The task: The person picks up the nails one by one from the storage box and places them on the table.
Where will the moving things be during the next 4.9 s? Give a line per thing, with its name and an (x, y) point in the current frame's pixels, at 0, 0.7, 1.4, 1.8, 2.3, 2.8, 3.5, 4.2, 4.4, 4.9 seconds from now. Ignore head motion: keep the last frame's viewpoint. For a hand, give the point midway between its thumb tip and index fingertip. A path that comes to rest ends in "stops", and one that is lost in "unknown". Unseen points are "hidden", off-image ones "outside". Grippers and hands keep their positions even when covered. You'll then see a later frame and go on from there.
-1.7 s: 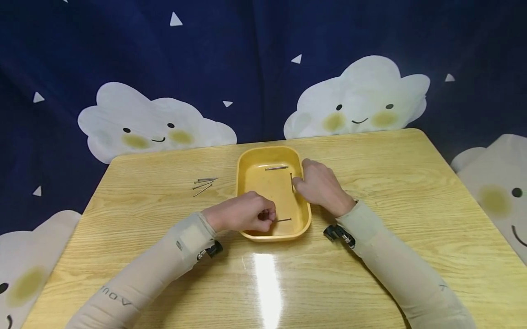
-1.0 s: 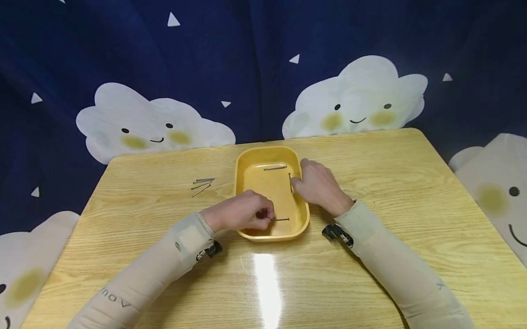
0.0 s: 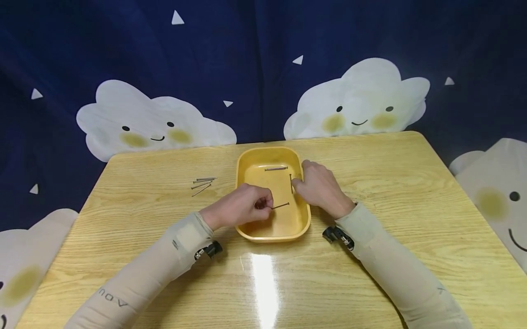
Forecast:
thin metal nail: (280, 206) (275, 209) (269, 205) (262, 200) (256, 191) (248, 185) (238, 183) (225, 189) (222, 192) (216, 194)
left hand: (271, 212) (263, 213) (260, 209) (255, 207) (251, 202) (244, 197) (235, 195) (222, 201) (219, 202) (214, 205)

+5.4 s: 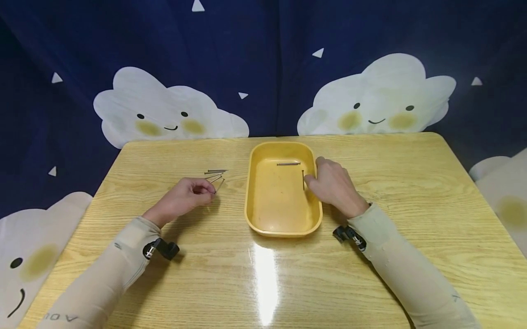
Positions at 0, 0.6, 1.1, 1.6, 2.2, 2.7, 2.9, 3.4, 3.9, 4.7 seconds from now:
left hand: (217, 196) (214, 195) (216, 195) (215, 196) (211, 194) (208, 190) (206, 189) (205, 188) (205, 184) (222, 173)

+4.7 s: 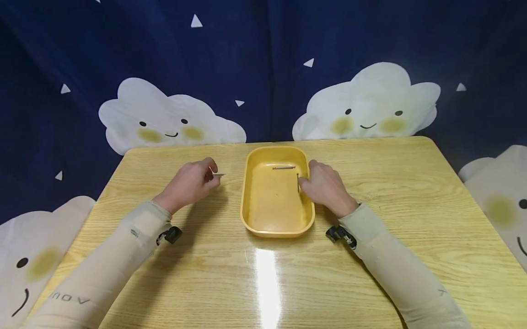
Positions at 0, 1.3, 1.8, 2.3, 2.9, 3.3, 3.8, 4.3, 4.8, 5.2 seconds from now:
left hand: (219, 175) (247, 175) (259, 176) (267, 169) (281, 160) (286, 160) (291, 168) (296, 177) (298, 182) (298, 185)

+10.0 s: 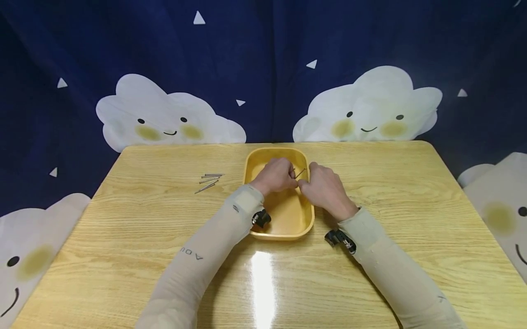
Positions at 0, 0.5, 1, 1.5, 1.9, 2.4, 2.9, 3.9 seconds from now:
thin metal nail: (300, 174) (293, 169) (287, 164) (277, 158) (269, 153) (257, 155) (248, 156) (232, 171)
left hand: (295, 184) (288, 179) (282, 174) (273, 167) (263, 164) (253, 165) (244, 167) (228, 179)

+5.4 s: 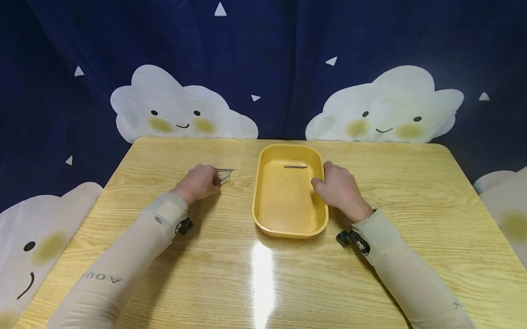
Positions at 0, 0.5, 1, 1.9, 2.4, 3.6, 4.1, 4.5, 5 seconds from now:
left hand: (220, 188) (217, 189) (216, 190) (214, 186) (222, 177) (242, 161) (260, 157) (269, 155) (277, 155)

